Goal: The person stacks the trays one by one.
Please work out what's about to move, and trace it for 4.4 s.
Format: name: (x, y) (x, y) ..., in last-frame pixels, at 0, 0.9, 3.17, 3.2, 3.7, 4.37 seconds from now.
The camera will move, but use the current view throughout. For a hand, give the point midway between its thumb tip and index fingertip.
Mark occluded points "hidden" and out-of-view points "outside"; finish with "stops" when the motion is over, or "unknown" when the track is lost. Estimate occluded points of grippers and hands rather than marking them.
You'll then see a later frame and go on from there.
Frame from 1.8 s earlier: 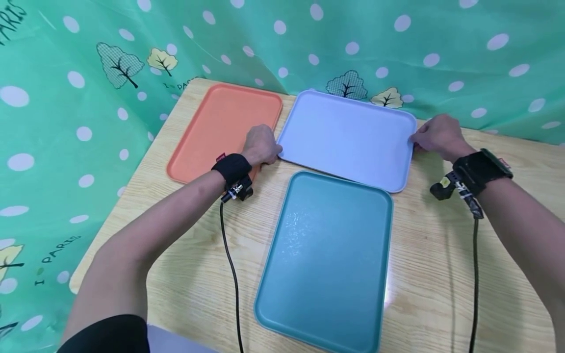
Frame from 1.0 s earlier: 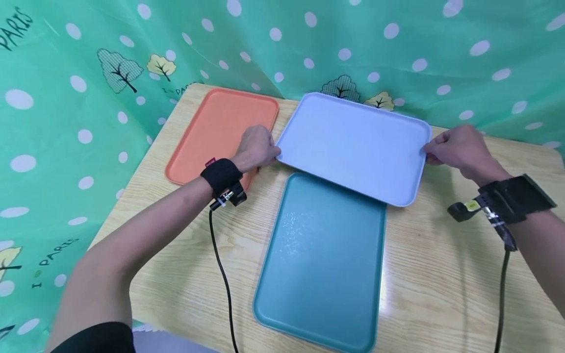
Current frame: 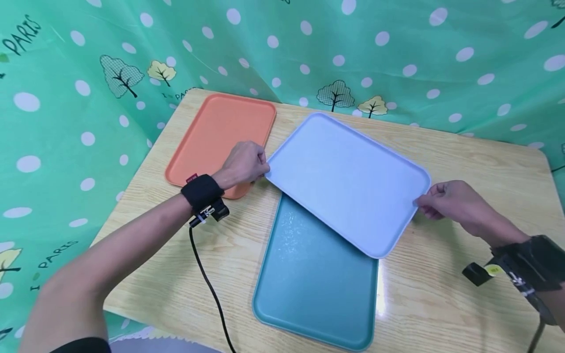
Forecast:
light blue tray: (348, 181) (346, 207) (323, 251) (323, 251) (324, 252) hidden
left hand: (260, 168) (262, 170) (293, 167) stops
right hand: (420, 206) (420, 255) outside stops

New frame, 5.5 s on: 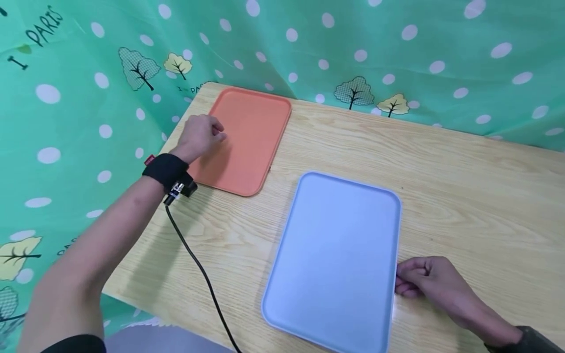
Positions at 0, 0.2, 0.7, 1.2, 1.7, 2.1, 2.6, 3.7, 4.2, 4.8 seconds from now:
orange tray: (241, 139) (241, 139) (241, 139) (239, 141) (236, 143) (236, 147) (238, 148) (245, 152) (244, 152) (248, 148)
left hand: (218, 132) (202, 125) (191, 128) (193, 130) (187, 136) (185, 138) (186, 139) (192, 140) stops
right hand: (396, 277) (396, 269) (417, 221) (406, 194) (393, 175) (384, 173) (349, 161) (292, 155) (287, 154) (294, 147)

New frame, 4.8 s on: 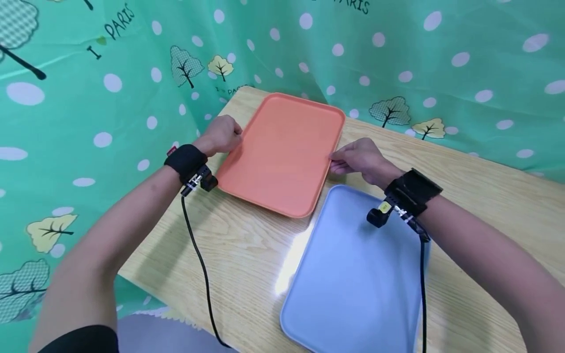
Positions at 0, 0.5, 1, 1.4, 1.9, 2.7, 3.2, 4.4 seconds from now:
orange tray: (282, 153) (310, 164) (339, 189) (357, 213) (367, 234) (370, 267) (369, 274) (367, 280)
left hand: (230, 137) (256, 147) (285, 165) (302, 186) (309, 205) (312, 238) (310, 249) (307, 252)
right hand: (329, 158) (362, 171) (397, 198) (418, 224) (428, 246) (432, 278) (430, 287) (430, 298)

